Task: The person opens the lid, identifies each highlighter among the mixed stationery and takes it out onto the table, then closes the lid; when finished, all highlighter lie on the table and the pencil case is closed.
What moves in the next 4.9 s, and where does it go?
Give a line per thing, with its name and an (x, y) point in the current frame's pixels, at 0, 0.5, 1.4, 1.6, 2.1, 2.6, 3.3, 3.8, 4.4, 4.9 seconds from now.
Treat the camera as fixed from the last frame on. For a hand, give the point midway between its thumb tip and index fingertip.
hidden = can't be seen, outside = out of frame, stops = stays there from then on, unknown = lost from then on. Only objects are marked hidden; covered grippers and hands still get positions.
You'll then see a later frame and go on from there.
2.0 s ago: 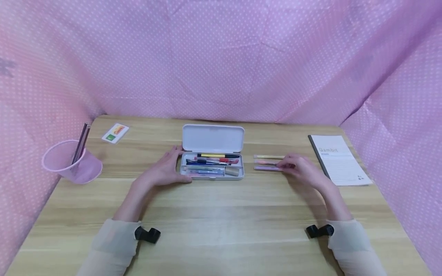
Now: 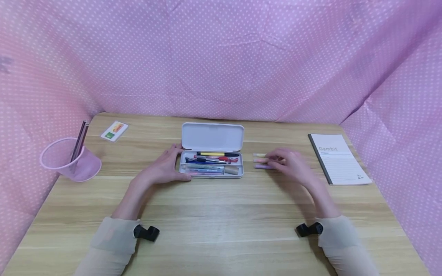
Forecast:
green highlighter: (202, 166) (202, 166) (202, 166) (203, 167) (203, 167) (203, 166) (226, 161) (264, 167) (271, 171) (271, 172)
right hand: (266, 161) (211, 162) (207, 169) (207, 169) (208, 169) (209, 167) (237, 163) (271, 170) (279, 173) (279, 175)

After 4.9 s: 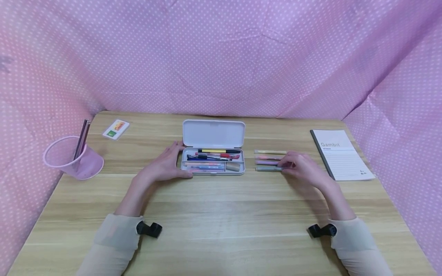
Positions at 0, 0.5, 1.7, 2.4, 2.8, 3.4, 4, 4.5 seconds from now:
right hand: (281, 171) (280, 172) (280, 172) (253, 159) (213, 161) (206, 168) (210, 170) (210, 170)

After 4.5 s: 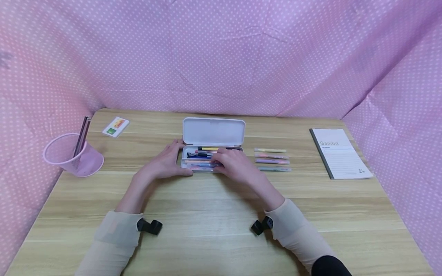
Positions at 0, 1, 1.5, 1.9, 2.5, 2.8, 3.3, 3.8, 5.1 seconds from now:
blue highlighter: (207, 166) (206, 165) (206, 166) (206, 166) (207, 165) (224, 164) (266, 167) (273, 171) (274, 175)
right hand: (210, 168) (211, 168) (211, 167) (210, 167) (212, 167) (231, 165) (274, 169) (283, 173) (282, 177)

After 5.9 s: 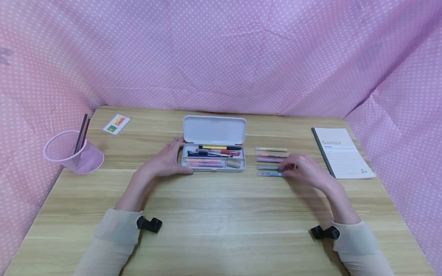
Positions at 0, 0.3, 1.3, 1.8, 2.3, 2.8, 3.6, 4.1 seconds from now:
pink highlighter: (205, 164) (205, 164) (205, 164) (205, 165) (205, 165) (205, 165) (206, 165) (221, 161)
right hand: (281, 173) (268, 159) (206, 165) (207, 167) (208, 167) (208, 167) (210, 165) (231, 163)

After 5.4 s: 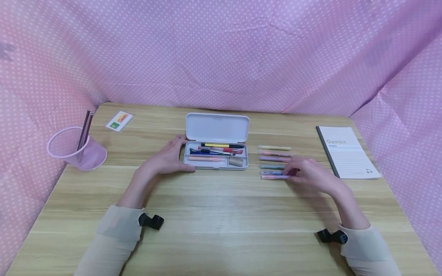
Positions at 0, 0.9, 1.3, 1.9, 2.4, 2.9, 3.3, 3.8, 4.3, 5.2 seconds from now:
right hand: (286, 179) (286, 183) (285, 182) (286, 182) (285, 182) (261, 166) (221, 161) (206, 165) stops

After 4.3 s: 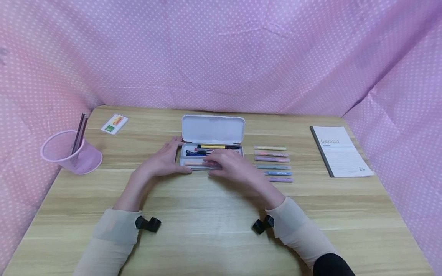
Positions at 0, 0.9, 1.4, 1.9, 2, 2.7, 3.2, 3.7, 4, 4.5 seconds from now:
peach highlighter: (202, 163) (202, 165) (202, 165) (204, 164) (207, 164) (263, 165) (271, 180) (273, 183) stops
right hand: (203, 169) (204, 167) (204, 167) (207, 165) (210, 163) (268, 168) (278, 181) (279, 186) stops

